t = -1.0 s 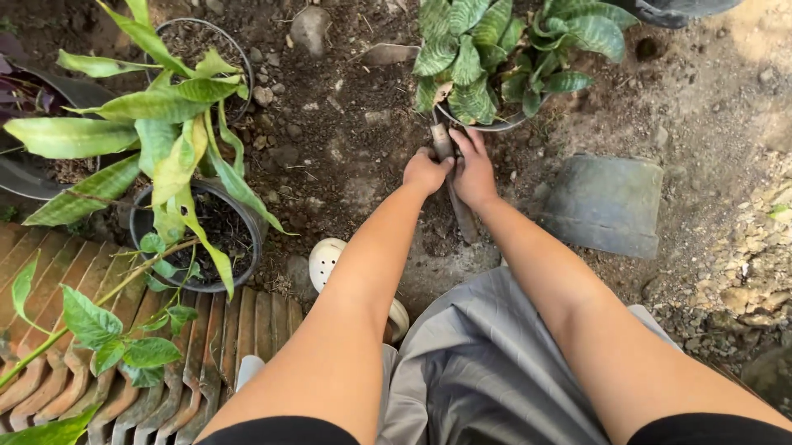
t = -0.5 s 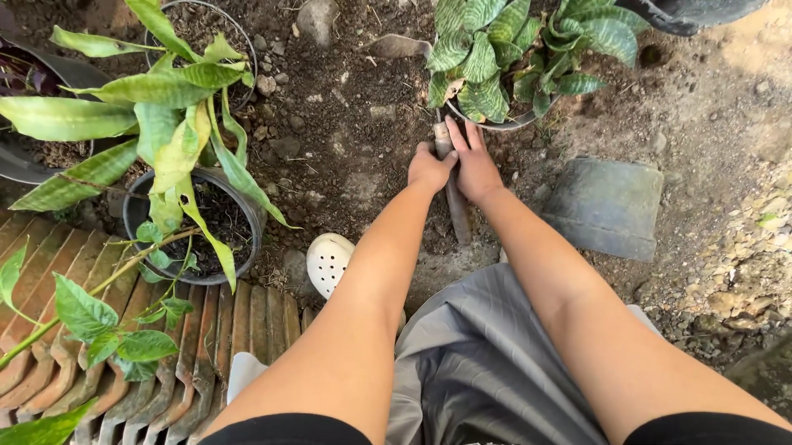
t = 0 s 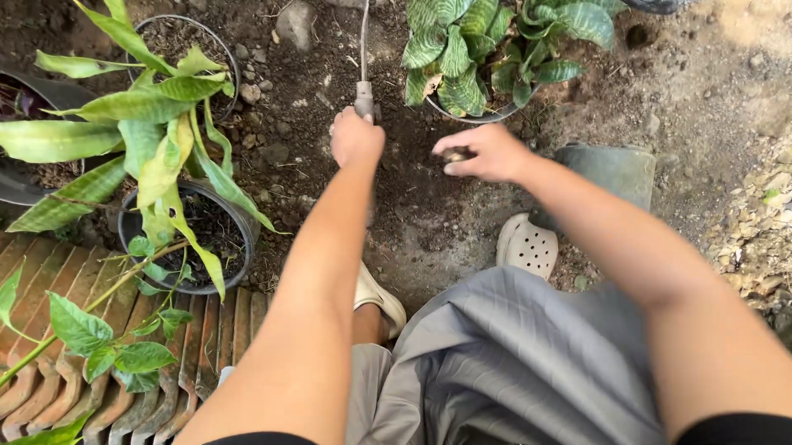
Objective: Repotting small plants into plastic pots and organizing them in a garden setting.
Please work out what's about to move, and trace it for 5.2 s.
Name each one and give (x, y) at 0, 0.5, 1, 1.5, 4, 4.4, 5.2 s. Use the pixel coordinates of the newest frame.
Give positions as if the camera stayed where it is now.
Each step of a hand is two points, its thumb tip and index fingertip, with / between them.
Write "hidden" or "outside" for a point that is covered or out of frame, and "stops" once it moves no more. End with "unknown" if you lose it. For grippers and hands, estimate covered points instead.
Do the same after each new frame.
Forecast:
metal garden trowel with a long handle: (364, 99) (361, 125) stops
left hand: (368, 119)/(355, 118) (414, 38)/(403, 5) (430, 43)/outside (371, 44)/(367, 41) outside outside outside
right hand: (450, 175)/(437, 155) (481, 125)/(479, 105) (499, 131)/(480, 95) (577, 118)/(555, 116) unknown

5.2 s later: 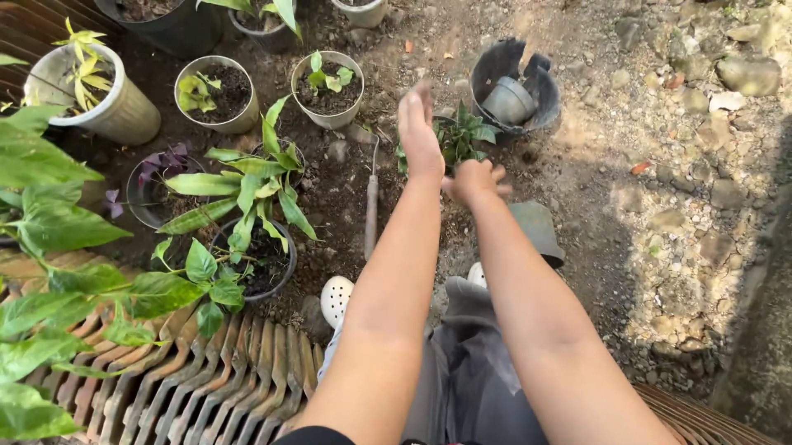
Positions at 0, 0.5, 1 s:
left hand: (414, 95)/(443, 90) (435, 95)/(436, 68) (429, 95)/(432, 101)
right hand: (440, 141)/(445, 128) (485, 74)/(448, 70) (452, 130)/(454, 120)

